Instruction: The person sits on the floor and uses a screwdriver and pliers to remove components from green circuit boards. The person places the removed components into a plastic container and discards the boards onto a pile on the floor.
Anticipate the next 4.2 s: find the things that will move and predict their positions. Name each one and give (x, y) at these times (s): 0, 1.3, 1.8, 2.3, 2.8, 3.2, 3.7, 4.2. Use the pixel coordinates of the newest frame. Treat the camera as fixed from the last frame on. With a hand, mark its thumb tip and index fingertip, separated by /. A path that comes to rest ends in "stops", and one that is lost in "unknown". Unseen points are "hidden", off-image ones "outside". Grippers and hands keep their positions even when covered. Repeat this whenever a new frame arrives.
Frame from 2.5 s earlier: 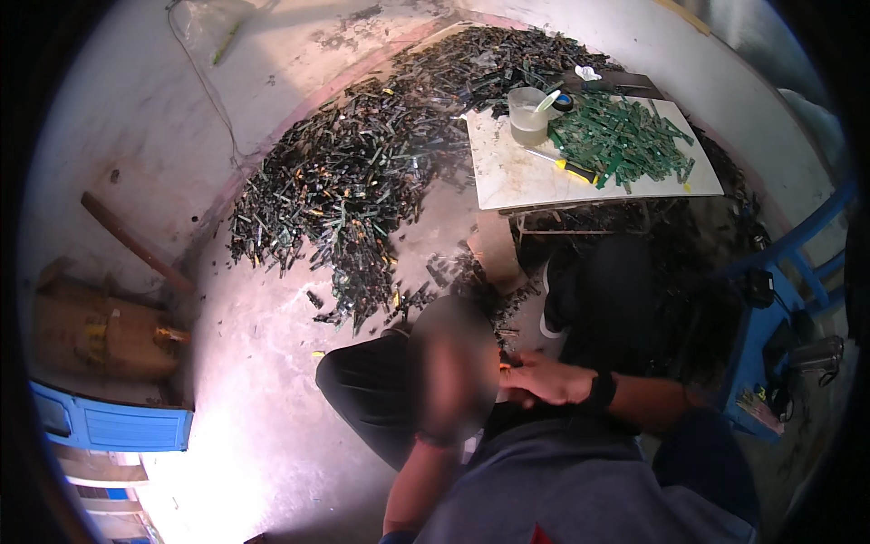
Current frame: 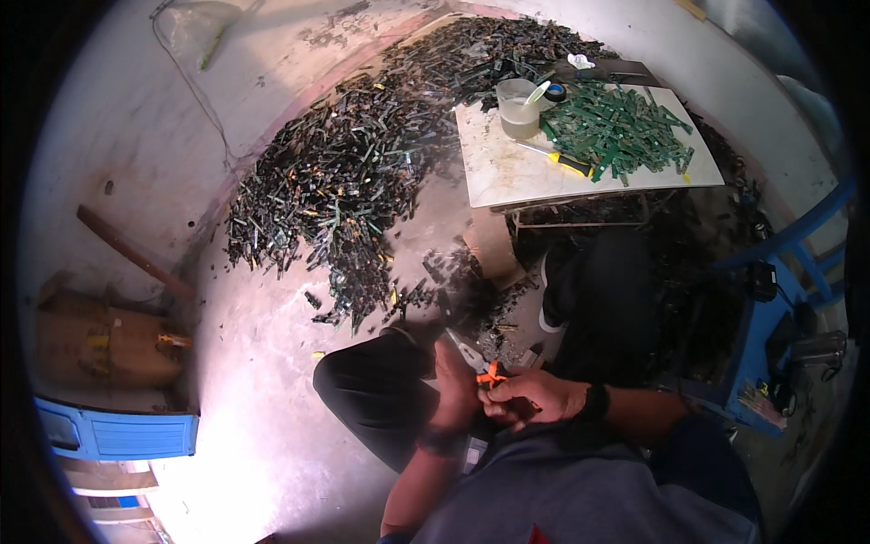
orange-handled long-nose pliers: (489, 375) (487, 386) (515, 359) (494, 374) (491, 373) (495, 365) (500, 369) (504, 373)
left hand: (446, 341)/(458, 350) (448, 342)/(466, 361) (432, 343)/(452, 367) (438, 343)/(456, 365) (466, 354)/(457, 350) (450, 343)/(463, 357) (453, 344)/(471, 366) (459, 346)/(480, 365)
right hand: (494, 395)/(491, 397) (492, 406)/(489, 408) (521, 380)/(524, 371) (500, 394)/(490, 404) (497, 390)/(479, 399) (501, 380)/(494, 400) (507, 387)/(497, 402) (511, 388)/(500, 399)

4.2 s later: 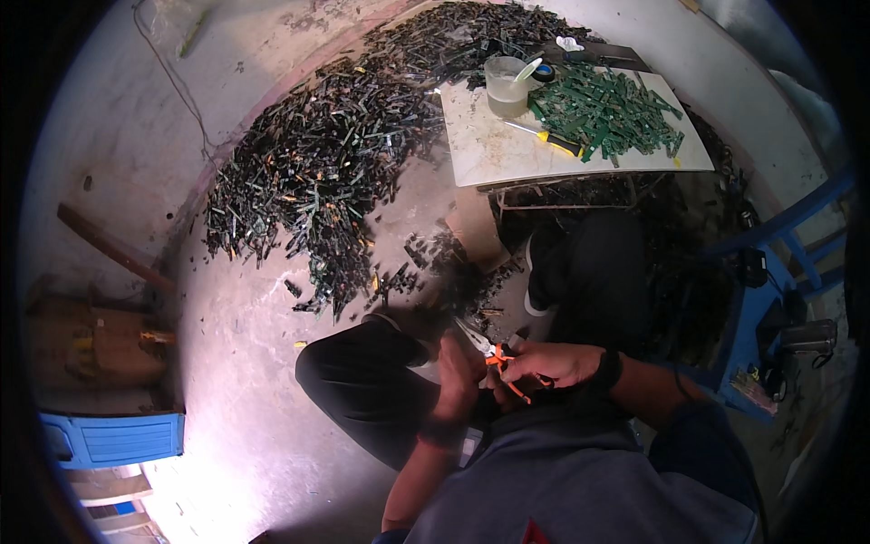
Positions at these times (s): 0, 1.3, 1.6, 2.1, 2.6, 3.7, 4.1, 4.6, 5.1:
orange-handled long-nose pliers: (495, 358) (504, 347) (492, 354) (503, 328) (508, 324) (501, 340) (489, 364) (497, 366) (507, 336)
narrow dark circuit board strip: (451, 314) (456, 320) (454, 318) (443, 320) (441, 316) (435, 326) (439, 321) (445, 323) (448, 319)
left hand: (446, 330)/(468, 350) (447, 332)/(461, 356) (446, 330)/(462, 355) (438, 332)/(452, 348) (430, 323)/(443, 346) (427, 333)/(440, 353) (422, 328)/(446, 326) (429, 328)/(443, 338) (430, 317)/(448, 355)
right hand: (502, 374)/(491, 385) (514, 364)/(508, 382) (497, 366)/(492, 381) (519, 342)/(520, 323) (519, 339)/(518, 323) (511, 355)/(507, 340) (508, 388)/(489, 392) (516, 389)/(502, 395) (524, 353)/(523, 335)

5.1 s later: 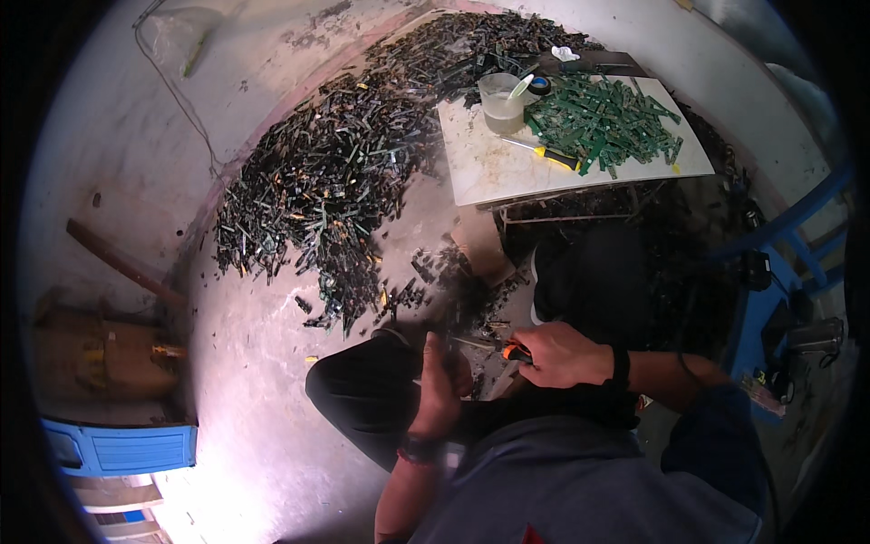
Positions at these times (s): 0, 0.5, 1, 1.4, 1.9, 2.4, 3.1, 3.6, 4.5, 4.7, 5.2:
orange-handled long-nose pliers: (508, 351) (501, 367) (510, 342) (487, 380) (491, 384) (489, 384) (481, 407) (512, 348) (483, 370) (484, 366) (491, 364)
narrow dark circuit board strip: (450, 336) (449, 338) (449, 341) (441, 341) (441, 339) (439, 340) (448, 336) (419, 335) (437, 323) (441, 324) (444, 327)
left hand: (433, 334)/(451, 370) (432, 339)/(454, 360) (438, 345)/(450, 371) (424, 345)/(447, 355) (424, 342)/(455, 351) (423, 341)/(452, 353) (441, 341)/(464, 363) (421, 342)/(435, 370) (433, 343)/(453, 361) stops
right hand: (525, 367)/(523, 349) (519, 394)/(509, 389) (521, 367)/(514, 352) (499, 404)/(490, 403) (511, 407)/(494, 411) (507, 404)/(494, 412) (489, 438)/(484, 441) (518, 368)/(516, 367) (488, 387)/(478, 395) (491, 383)/(488, 397) (498, 383)/(495, 394)

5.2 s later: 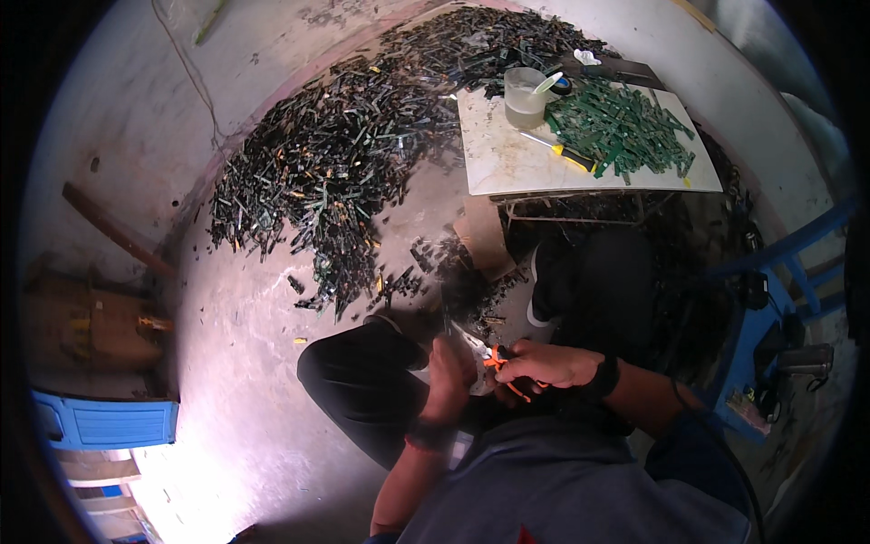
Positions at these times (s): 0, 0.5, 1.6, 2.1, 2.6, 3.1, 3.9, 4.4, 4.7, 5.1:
orange-handled long-nose pliers: (493, 358) (492, 366) (512, 347) (518, 345) (517, 348) (516, 368) (519, 337) (517, 340) (521, 368) (518, 352)
narrow dark circuit board strip: (447, 317) (449, 324) (457, 330) (458, 338) (458, 336) (459, 339) (459, 326) (459, 329) (460, 332) (445, 323)
left hand: (443, 335)/(458, 357) (441, 335)/(460, 359) (452, 342)/(468, 367) (451, 351)/(464, 381) (446, 337)/(459, 370) (452, 341)/(464, 379) (452, 330)/(463, 362) (445, 336)/(459, 366) (447, 340)/(463, 371) (444, 328)/(454, 361)
right hand: (500, 377)/(495, 388) (498, 386)/(494, 396) (523, 362)/(531, 352) (533, 352)/(533, 335) (534, 361)/(538, 343) (538, 386)/(525, 392) (532, 362)/(530, 351) (533, 351)/(537, 342) (539, 388)/(534, 385) (526, 372)/(522, 374)

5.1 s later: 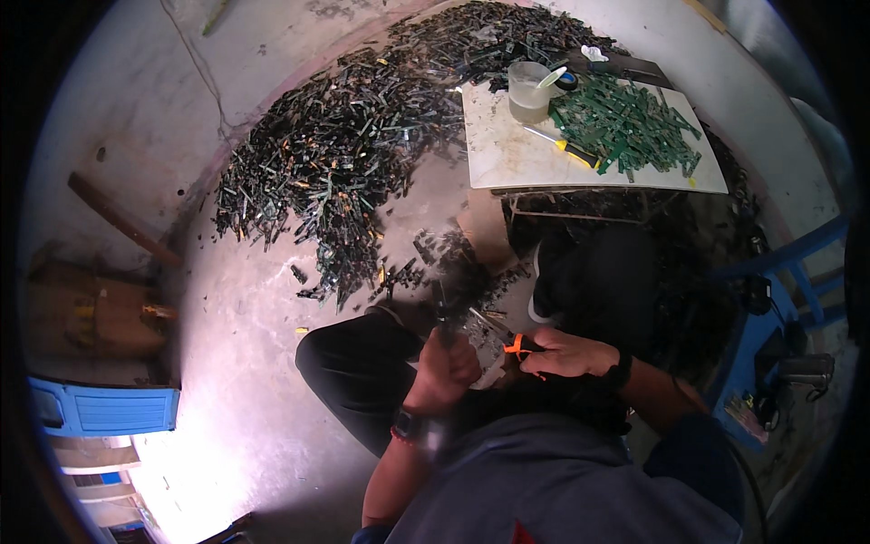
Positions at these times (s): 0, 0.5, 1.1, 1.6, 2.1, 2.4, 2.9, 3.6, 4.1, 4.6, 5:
orange-handled long-nose pliers: (515, 347) (492, 362) (494, 359) (492, 359) (492, 357) (500, 359) (509, 353) (511, 338) (500, 354) (491, 372) (500, 355)
narrow dark circuit board strip: (443, 316) (449, 311) (451, 318) (454, 314) (454, 317) (456, 320) (458, 325) (457, 333) (449, 333) (449, 326) (450, 326)
left hand: (442, 320)/(451, 354) (439, 327)/(457, 355) (442, 329)/(459, 355) (445, 326)/(462, 350) (447, 327)/(461, 351) (451, 330)/(465, 353) (451, 329)/(467, 359) (450, 339)/(463, 366) (442, 329)/(453, 358) stops
right hand: (522, 368)/(518, 370) (505, 386)/(496, 392) (505, 379)/(518, 385) (496, 377)/(498, 390) (498, 376)/(491, 386) (504, 381)/(499, 386) (516, 372)/(512, 379) (529, 341)/(530, 329) (504, 372)/(505, 367) (497, 391)/(507, 409) (505, 378)/(501, 375)

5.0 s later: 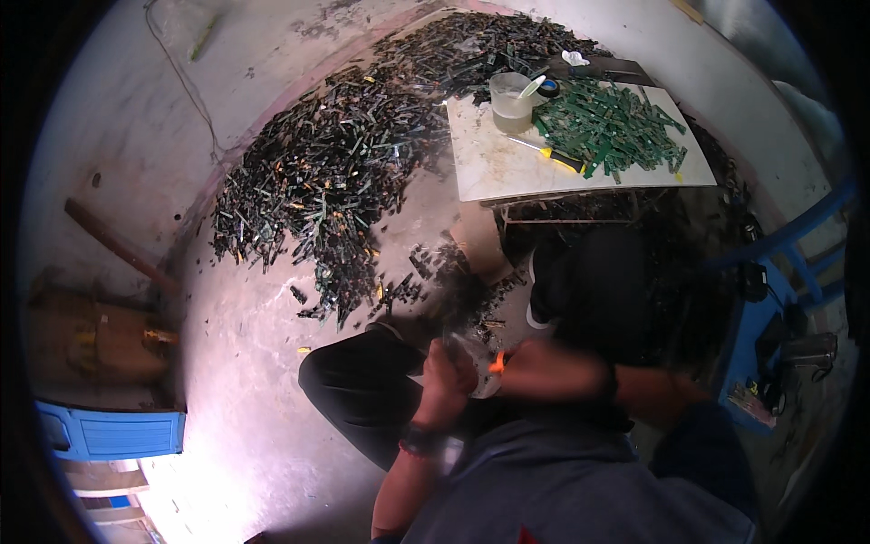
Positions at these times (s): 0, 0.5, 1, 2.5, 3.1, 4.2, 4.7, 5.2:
orange-handled long-nose pliers: (498, 363) (511, 342) (494, 377) (496, 388) (514, 346) (520, 368) (510, 372) (513, 357)
narrow dark circuit board strip: (447, 337) (455, 335) (449, 332) (447, 353) (460, 345) (463, 347) (452, 351) (467, 333)
left hand: (439, 338)/(455, 361) (443, 341)/(457, 366) (457, 325)/(464, 348) (441, 324)/(440, 362) (441, 324)/(468, 353) (459, 343)/(466, 371) (429, 331)/(455, 363) (440, 331)/(447, 367)
right hand: (504, 385)/(500, 382) (521, 354)/(523, 341) (504, 387)/(496, 405) (508, 409)/(507, 419) (524, 359)/(529, 341) (530, 390)/(528, 397) (520, 388)/(515, 375) (529, 370)/(531, 358)

